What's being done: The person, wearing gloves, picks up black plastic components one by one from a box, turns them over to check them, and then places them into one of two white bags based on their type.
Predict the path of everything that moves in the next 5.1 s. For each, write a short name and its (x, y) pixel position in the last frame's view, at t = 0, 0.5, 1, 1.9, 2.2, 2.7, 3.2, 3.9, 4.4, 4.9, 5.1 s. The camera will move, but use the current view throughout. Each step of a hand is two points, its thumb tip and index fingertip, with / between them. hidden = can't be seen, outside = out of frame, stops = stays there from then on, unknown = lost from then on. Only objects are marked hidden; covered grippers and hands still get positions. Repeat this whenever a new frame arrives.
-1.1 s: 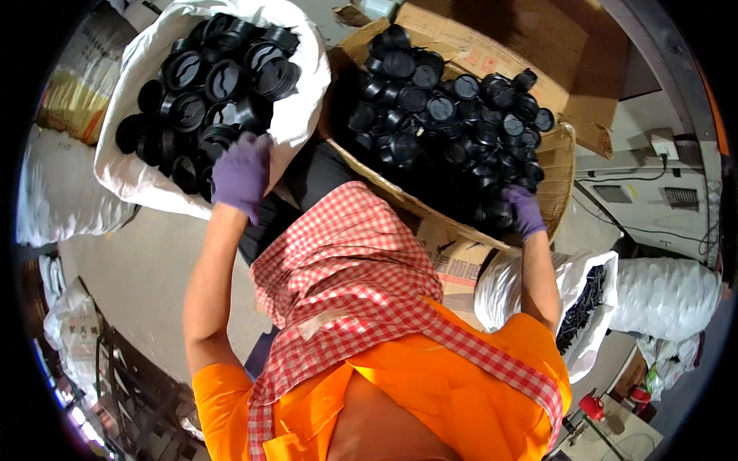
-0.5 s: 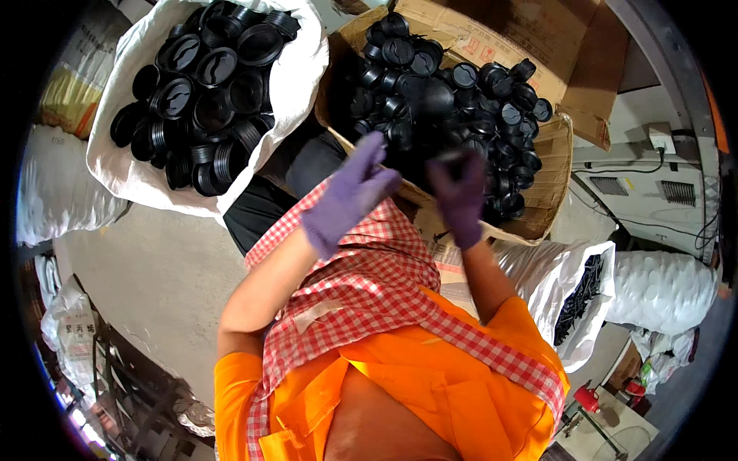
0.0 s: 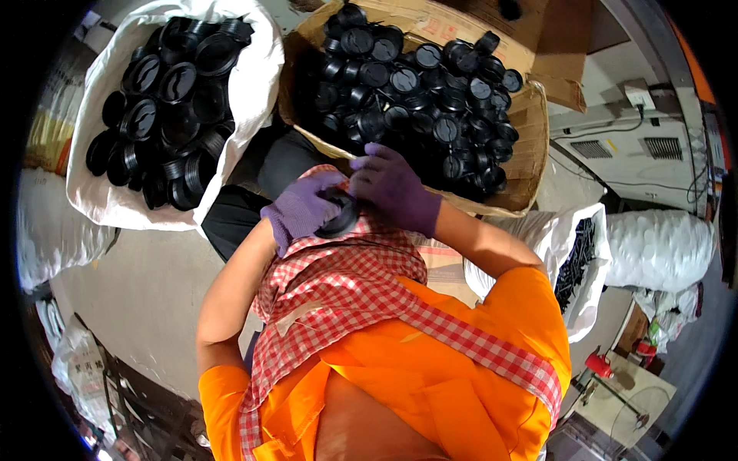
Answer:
black plastic cap: (336, 214) (339, 186) (173, 104) (173, 104) (173, 104) (173, 104) hidden hidden hidden hidden hidden
black plastic cap: hidden hidden (453, 159) (331, 234) (334, 219) (330, 172) (260, 147) (176, 120) stops
black plastic cap: hidden hidden hidden hidden hidden hidden (425, 71) (327, 127) (329, 188) (311, 150) (243, 136)
left hand: (335, 212)/(346, 182) (343, 186)/(349, 152) (274, 121)/(259, 76) (336, 216)/(346, 202) (331, 203)/(336, 193) (334, 179)/(340, 151) (210, 107)/(182, 68) (335, 147)/(338, 131) (330, 192)/(326, 153) (297, 145)/(298, 115) (237, 141)/(231, 94)
right hand: (361, 203)/(346, 186) (374, 145)/(365, 146) (457, 142)/(454, 145) (362, 211)/(356, 199) (351, 210)/(351, 200) (346, 134)/(330, 126) (407, 67)/(407, 64) (360, 134)/(365, 107) (360, 186)/(357, 181) (306, 97)/(297, 90) (313, 58)/(299, 50)

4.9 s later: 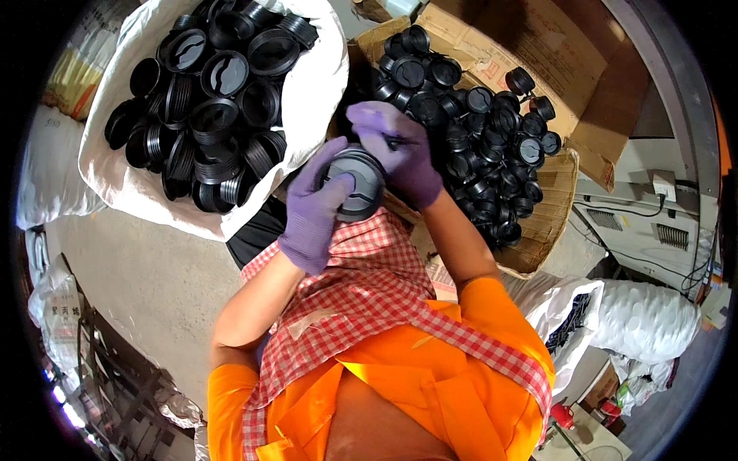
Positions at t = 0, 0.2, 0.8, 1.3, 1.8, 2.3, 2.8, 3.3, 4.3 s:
black plastic cap: (353, 184) (289, 159) (226, 110) (226, 110) (226, 110) (226, 110) (226, 110) (226, 110) hidden
black plastic cap: hidden hidden (362, 183) (367, 217) (371, 205) (225, 61) stops
black plastic cap: hidden hidden hidden hidden hidden hidden (414, 122) (361, 197) (198, 107)
left hand: (344, 183)/(350, 149) (285, 169)/(288, 118) (358, 160)/(374, 156) (350, 213)/(367, 177) (352, 210)/(368, 177) (351, 189)/(351, 160) (369, 204)/(370, 174) (353, 196)/(364, 167) (231, 125)/(202, 70)
right hand: (363, 134)/(357, 125) (373, 83)/(359, 70) (382, 191)/(375, 178) (378, 229)/(375, 214) (384, 149)/(379, 141) (399, 125)/(402, 126) (403, 121)/(401, 120) (416, 194)/(410, 171) (433, 76)/(438, 72)

